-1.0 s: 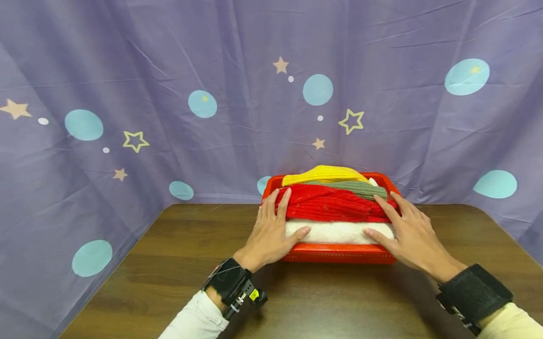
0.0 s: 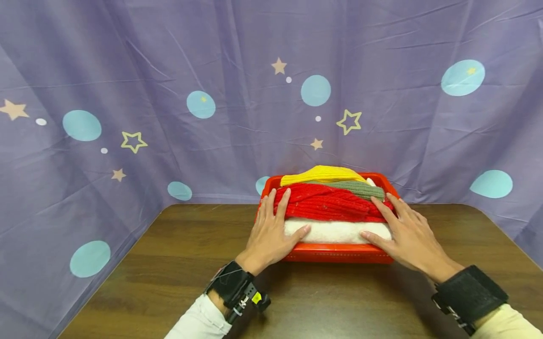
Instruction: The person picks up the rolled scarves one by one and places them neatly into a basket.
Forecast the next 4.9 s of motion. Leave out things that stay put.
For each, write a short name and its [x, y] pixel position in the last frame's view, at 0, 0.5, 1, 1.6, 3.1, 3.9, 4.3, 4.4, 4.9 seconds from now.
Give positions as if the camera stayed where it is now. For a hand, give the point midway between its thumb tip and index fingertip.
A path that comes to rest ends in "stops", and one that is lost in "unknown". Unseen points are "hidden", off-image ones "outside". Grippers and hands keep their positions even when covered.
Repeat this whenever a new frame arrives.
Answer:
right hand: [362, 217] [362, 217] [362, 216] [362, 217] [362, 216] [362, 216] [362, 216] [362, 217] [373, 207]

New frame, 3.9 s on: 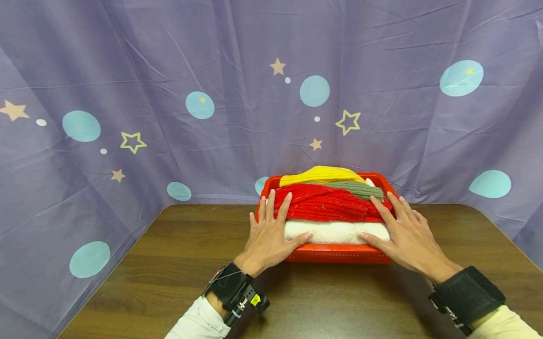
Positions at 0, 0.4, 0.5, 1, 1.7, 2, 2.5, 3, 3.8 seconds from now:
right hand: [361, 217] [361, 217] [361, 217] [372, 207] [413, 186] [415, 185] [374, 210] [362, 214] unknown

